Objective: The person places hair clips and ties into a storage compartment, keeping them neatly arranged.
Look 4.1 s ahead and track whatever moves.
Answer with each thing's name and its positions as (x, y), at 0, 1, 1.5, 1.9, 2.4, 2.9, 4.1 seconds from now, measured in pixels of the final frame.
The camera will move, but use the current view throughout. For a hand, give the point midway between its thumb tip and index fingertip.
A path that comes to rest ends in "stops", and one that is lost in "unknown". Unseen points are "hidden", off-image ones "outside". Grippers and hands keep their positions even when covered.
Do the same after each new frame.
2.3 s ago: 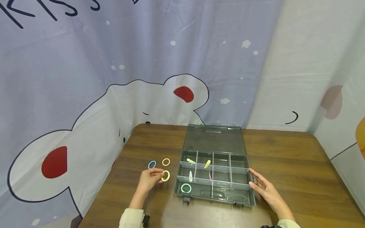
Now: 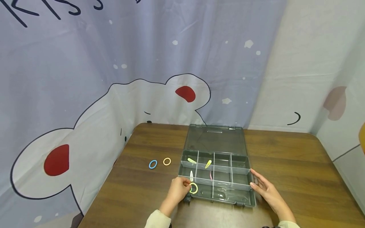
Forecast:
blue hair tie: (153, 165) (153, 165) (153, 165) (153, 165) (153, 164) (156, 164) (160, 165)
left hand: (188, 184) (184, 179) (171, 167) (154, 161) (147, 162) (152, 164) (157, 163)

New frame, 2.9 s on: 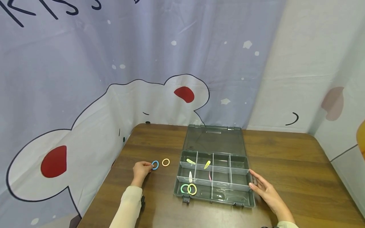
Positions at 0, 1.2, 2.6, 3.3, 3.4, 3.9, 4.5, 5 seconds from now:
blue hair tie: (155, 165) (159, 165) (187, 172) (196, 182) (197, 183) (198, 187) stops
left hand: (151, 164) (156, 164) (183, 170) (192, 180) (193, 181) (193, 185) (193, 185) (187, 178)

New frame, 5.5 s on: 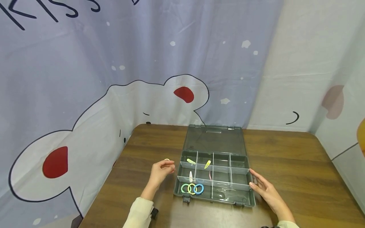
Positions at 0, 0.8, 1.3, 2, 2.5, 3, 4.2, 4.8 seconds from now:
pale orange hair tie: (167, 161) (166, 162) (168, 163) (168, 166) (171, 163) (181, 168) (204, 188) (206, 190)
left hand: (172, 164) (161, 158) (165, 162) (165, 163) (168, 161) (177, 165) (199, 184) (202, 187)

